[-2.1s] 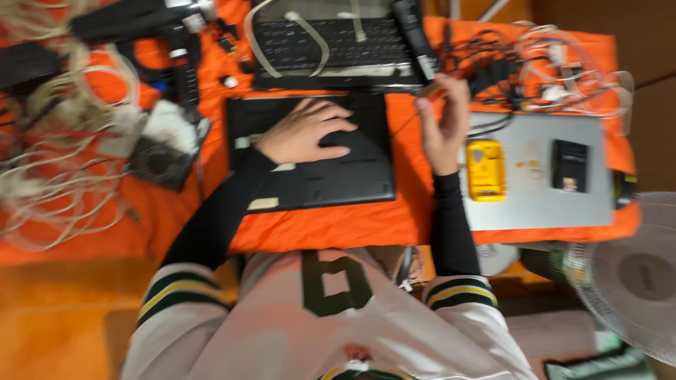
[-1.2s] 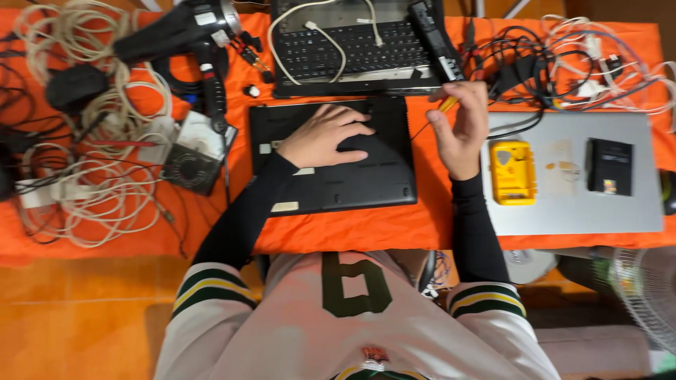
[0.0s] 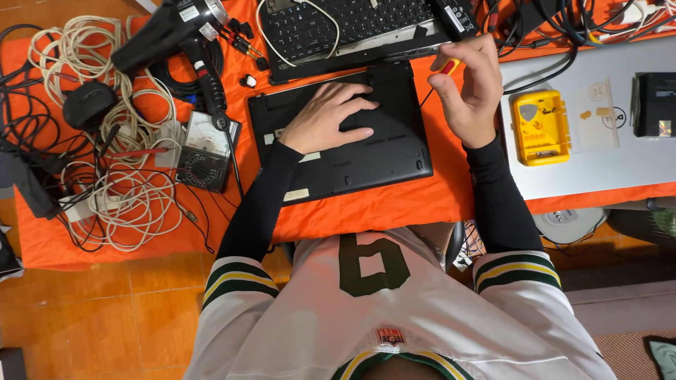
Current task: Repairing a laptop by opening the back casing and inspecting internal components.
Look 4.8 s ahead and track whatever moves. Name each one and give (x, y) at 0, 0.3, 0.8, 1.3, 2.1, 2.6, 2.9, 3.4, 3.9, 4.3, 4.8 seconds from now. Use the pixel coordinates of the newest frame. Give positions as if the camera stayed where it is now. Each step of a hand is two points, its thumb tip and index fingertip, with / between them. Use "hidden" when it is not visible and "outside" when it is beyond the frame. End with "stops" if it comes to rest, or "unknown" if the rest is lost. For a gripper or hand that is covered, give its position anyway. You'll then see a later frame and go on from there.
right hand: (428, 80)/(445, 48) (445, 73)/(453, 43) (449, 69)/(460, 37) (446, 69)/(462, 36) (442, 72)/(458, 38) (452, 71)/(462, 37) (441, 74)/(458, 41) (437, 76)/(453, 48) (439, 78)/(453, 48) (451, 74)/(458, 41) (451, 78)/(456, 48)

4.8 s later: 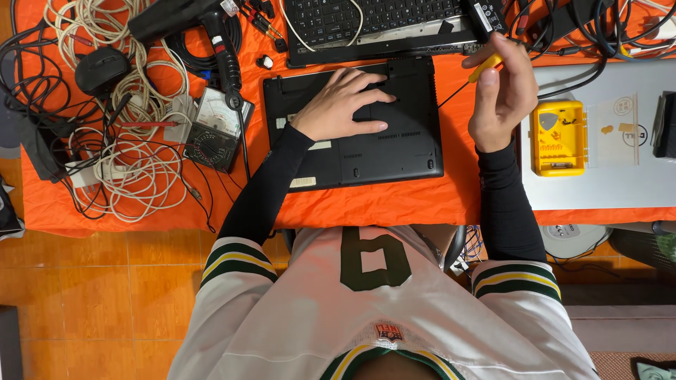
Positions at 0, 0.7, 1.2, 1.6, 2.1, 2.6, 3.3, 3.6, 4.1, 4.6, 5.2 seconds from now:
right hand: (482, 69)/(493, 36) (474, 72)/(492, 46) (477, 68)/(492, 43) (490, 67)/(499, 36) (492, 66)/(499, 37) (486, 68)/(494, 40) (485, 69)/(496, 42) (473, 71)/(489, 47) (469, 75)/(486, 52) stops

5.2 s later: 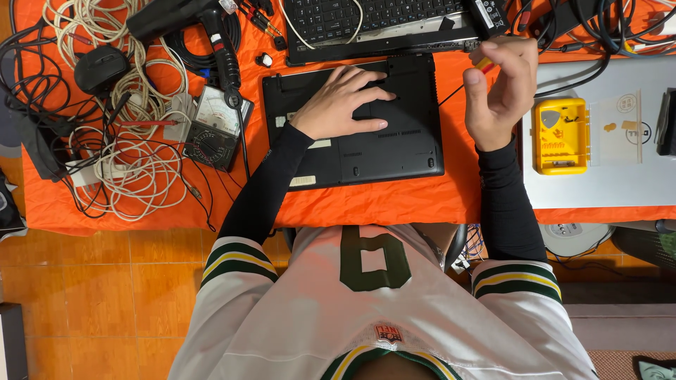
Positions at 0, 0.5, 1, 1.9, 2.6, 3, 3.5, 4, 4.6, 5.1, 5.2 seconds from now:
right hand: (469, 68)/(486, 44) (471, 68)/(487, 39) (471, 68)/(492, 30) (479, 67)/(494, 32) (475, 66)/(489, 33) stops

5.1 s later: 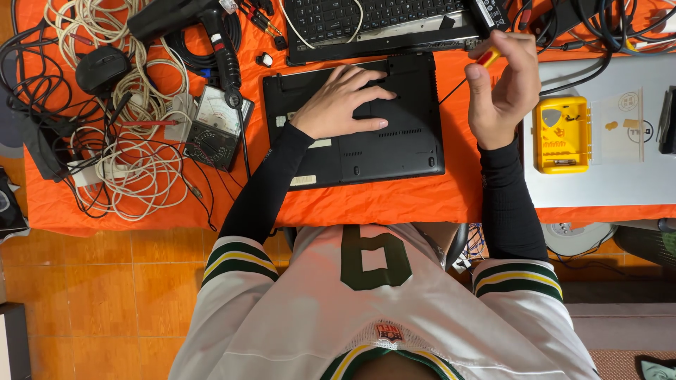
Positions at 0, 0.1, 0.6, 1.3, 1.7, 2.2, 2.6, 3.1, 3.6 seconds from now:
right hand: (468, 64)/(490, 35) (474, 63)/(491, 32) (477, 64)/(493, 36) (482, 65)/(492, 37) (466, 67)/(489, 41) (469, 66)/(487, 41) (475, 66)/(493, 36) (481, 64)/(495, 33) (475, 67)/(489, 38)

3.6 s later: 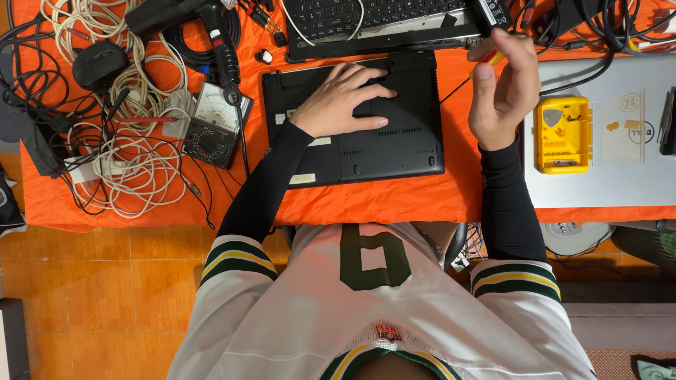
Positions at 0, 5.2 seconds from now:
yellow and red screwdriver: (476, 71) (419, 148)
right hand: (476, 64)/(491, 34) (439, 170)/(473, 136)

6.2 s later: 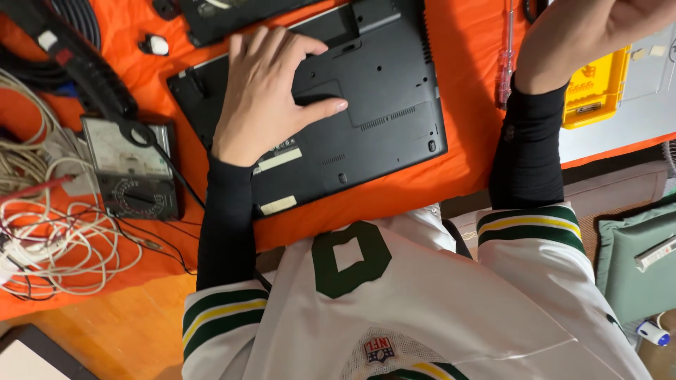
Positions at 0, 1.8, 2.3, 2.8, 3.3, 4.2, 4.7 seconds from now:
left hand: (339, 106)/(312, 57) (388, 99)/(384, 49) (393, 96)/(379, 51) (393, 98)/(377, 48) (393, 97)/(377, 48) (389, 106)/(381, 55) (388, 105)/(382, 54)

